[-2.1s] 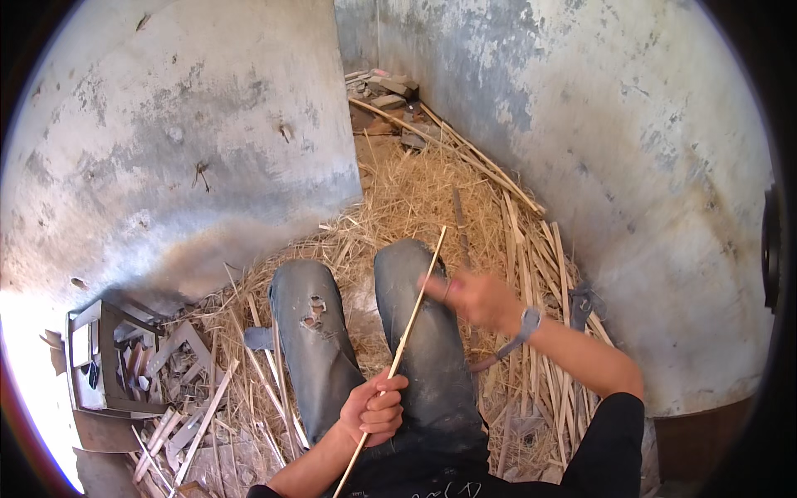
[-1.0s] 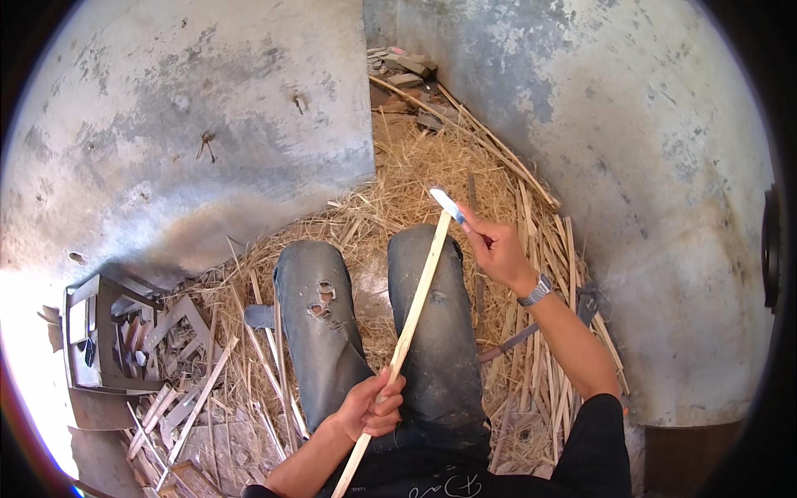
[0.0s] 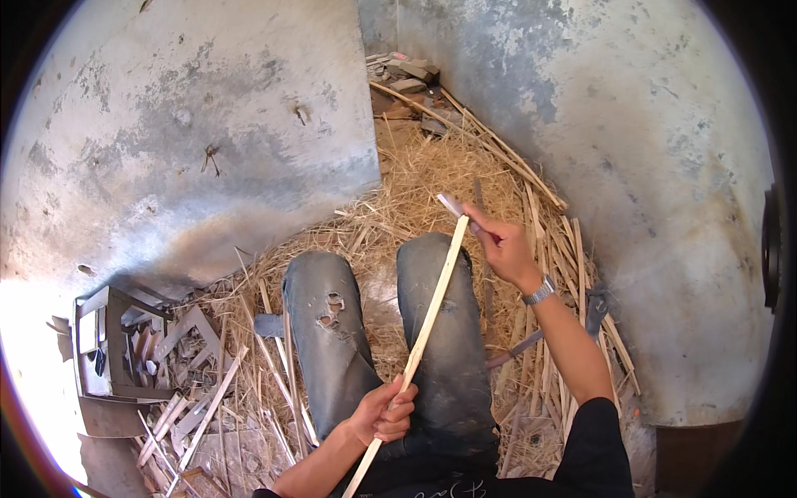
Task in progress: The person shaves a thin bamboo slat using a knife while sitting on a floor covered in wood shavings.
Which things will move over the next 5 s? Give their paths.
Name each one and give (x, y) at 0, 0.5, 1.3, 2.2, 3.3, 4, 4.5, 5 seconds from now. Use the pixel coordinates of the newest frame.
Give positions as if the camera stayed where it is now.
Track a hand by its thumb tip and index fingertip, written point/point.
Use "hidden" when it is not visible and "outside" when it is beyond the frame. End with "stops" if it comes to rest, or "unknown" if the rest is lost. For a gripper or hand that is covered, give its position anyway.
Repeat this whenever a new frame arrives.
knife with pink handle: (464, 217) (460, 226) (475, 214) (447, 280) (430, 315) (444, 243) (430, 297) (428, 327)
right hand: (475, 229)/(467, 207) (471, 237)/(461, 218) (486, 223)/(479, 200) (458, 292)/(438, 269) (441, 320)/(420, 296) (466, 251)/(451, 221) (447, 308)/(423, 289) (448, 323)/(428, 310)

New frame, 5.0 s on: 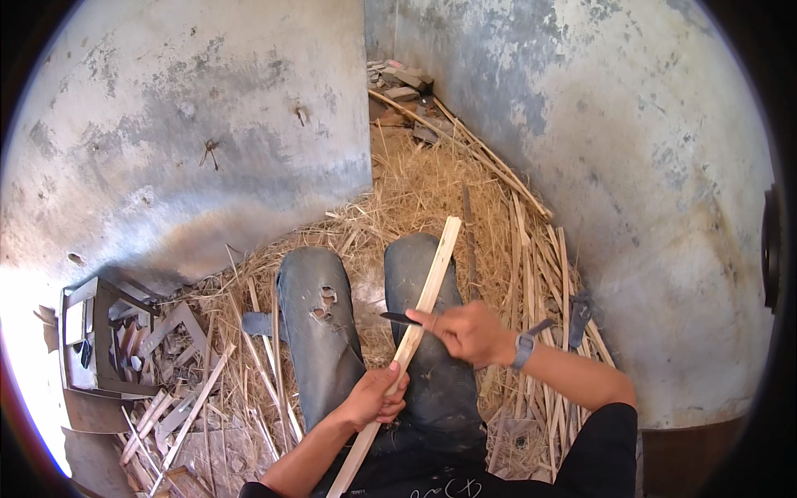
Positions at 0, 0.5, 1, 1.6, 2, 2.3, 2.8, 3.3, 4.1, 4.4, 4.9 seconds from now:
knife with pink handle: (418, 322) (420, 334) (469, 266) (439, 322) (489, 230) (467, 290) (433, 323) (476, 243) (468, 271) (475, 249) (479, 240)
left hand: (395, 359)/(401, 389) (392, 359)/(401, 386) (395, 365)/(411, 346) (409, 353)/(420, 331) (408, 362)/(413, 337) (403, 366)/(410, 343) (407, 366)/(409, 342) (411, 369)/(412, 343) (408, 366)/(409, 343) (406, 366)/(411, 342) (405, 370)/(410, 348)
right hand: (438, 318)/(418, 306) (435, 340)/(414, 325) (476, 279)/(475, 283) (436, 329)/(463, 337) (486, 241)/(503, 264) (458, 288)/(484, 306) (437, 318)/(469, 324) (466, 261)/(487, 275) (460, 275)/(484, 291) (470, 263)/(493, 277) (476, 245)/(500, 265)

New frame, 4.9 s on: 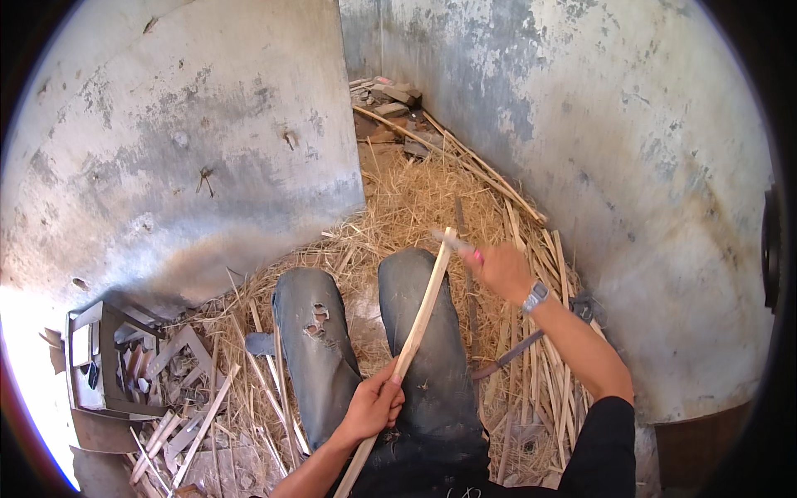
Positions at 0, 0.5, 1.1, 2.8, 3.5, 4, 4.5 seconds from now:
knife with pink handle: (464, 249) (458, 254) (461, 287) (464, 259) (472, 245) (460, 247) (480, 232)
left hand: (399, 380)/(404, 359) (396, 375)/(405, 361) (411, 381)/(409, 369) (409, 385)/(400, 367) (399, 373)/(398, 398) (402, 380)/(399, 367) (409, 385)/(401, 370)
right hand: (461, 254)/(487, 272) (457, 257)/(478, 278) (455, 297)/(484, 308) (453, 279)/(477, 288) (454, 277)/(480, 288) (452, 270)/(478, 282) (478, 239)/(500, 258)

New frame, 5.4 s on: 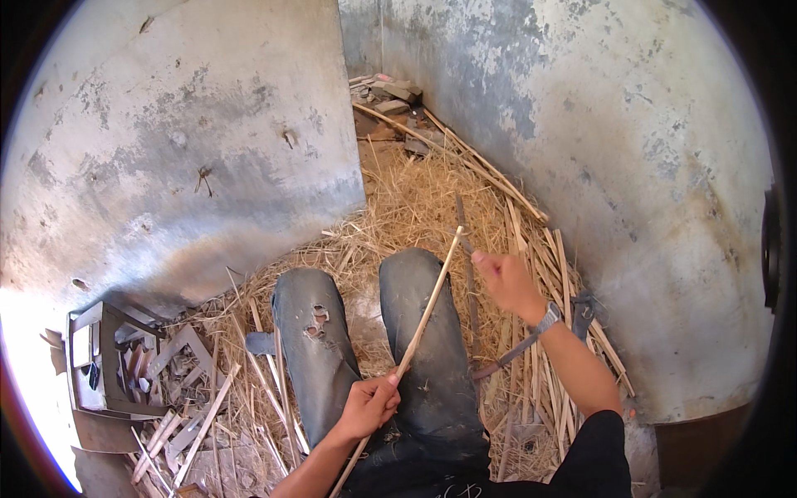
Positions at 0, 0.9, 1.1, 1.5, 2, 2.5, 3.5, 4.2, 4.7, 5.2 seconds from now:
thin bamboo slat: (406, 361) (401, 363) (405, 368) (406, 369) (408, 375) (404, 381) (409, 383) (412, 374) (411, 373) (412, 366)
knife with pink handle: (478, 259) (412, 333) (451, 253) (445, 291) (459, 277) (439, 315) (467, 288) (449, 333) (461, 290) (461, 355)
left hand: (393, 377)/(408, 372) (391, 373)/(390, 402) (399, 375)/(400, 401) (405, 380)/(407, 368) (410, 384)/(401, 364) (402, 375)/(404, 399) (414, 394)/(412, 368) (413, 380)/(413, 357) (412, 379)/(416, 357) (405, 370)/(415, 348)
right hand: (476, 259)/(489, 280) (430, 327)/(413, 311) (456, 279)/(446, 271) (455, 304)/(442, 286) (464, 297)/(455, 275) (446, 321)/(439, 300) (473, 293)/(478, 306) (456, 330)/(459, 347) (471, 294)/(472, 307) (467, 347)/(470, 373)

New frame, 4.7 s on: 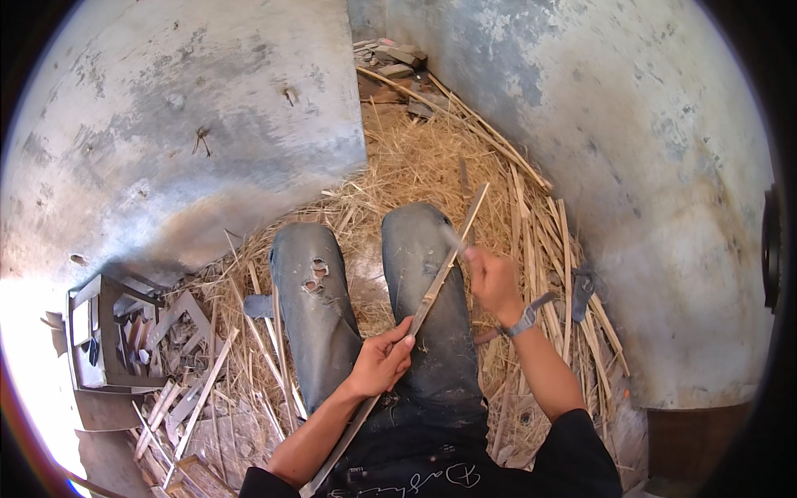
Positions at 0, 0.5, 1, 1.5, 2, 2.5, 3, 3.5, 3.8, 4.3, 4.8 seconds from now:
thin bamboo slat: (410, 334) (410, 326) (415, 331) (409, 281) (399, 288) (410, 320) (403, 316) (395, 321) (396, 320) (413, 322) (411, 324)
knife with pink handle: (462, 248) (462, 315) (477, 279) (562, 349) (593, 298) (443, 276) (475, 223) (435, 268) (443, 267) (462, 237) (434, 281)
left hand: (410, 339)/(414, 318) (403, 330)/(414, 308) (412, 337)/(416, 321) (409, 287)/(410, 267) (388, 288)/(398, 274) (407, 310)/(419, 298) (395, 303)/(421, 297) (395, 311)/(422, 305) (396, 311)/(424, 306) (414, 316)/(421, 313) (411, 316)/(418, 314)
right hand: (472, 252)/(473, 267) (468, 308)/(470, 335) (452, 292)/(456, 294) (515, 352)/(519, 352) (605, 277)/(594, 283) (456, 270)/(468, 279) (469, 241)/(471, 251) (454, 259)/(466, 275) (454, 263)/(463, 276) (464, 246)/(474, 259) (447, 273)/(457, 283)

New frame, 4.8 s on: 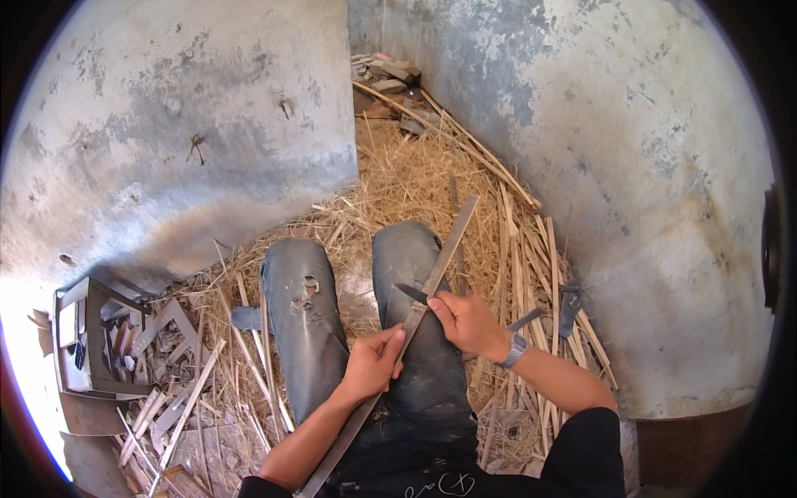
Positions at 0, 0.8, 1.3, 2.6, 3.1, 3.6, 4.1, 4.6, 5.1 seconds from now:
thin bamboo slat: (402, 341) (405, 349) (399, 345) (411, 324) (412, 327) (416, 327) (409, 280) (391, 189) (353, 102)
knife with pink handle: (426, 300) (457, 260) (444, 285) (429, 356) (467, 239) (445, 286) (486, 281) (434, 194) (403, 211)
left hand: (403, 334)/(410, 332) (402, 375)/(394, 347) (342, 427)/(351, 440) (383, 351)/(386, 376) (378, 356)/(402, 357) (381, 366)/(402, 354) (386, 338)/(389, 314) (378, 193)/(380, 174) outside
right hand: (439, 292)/(448, 301) (465, 262)/(470, 276) (451, 287)/(456, 301) (435, 346)/(448, 363) (468, 250)/(464, 228) (451, 292)/(445, 269) (464, 305)/(465, 278) (395, 207)/(402, 181) (411, 219)/(417, 205)

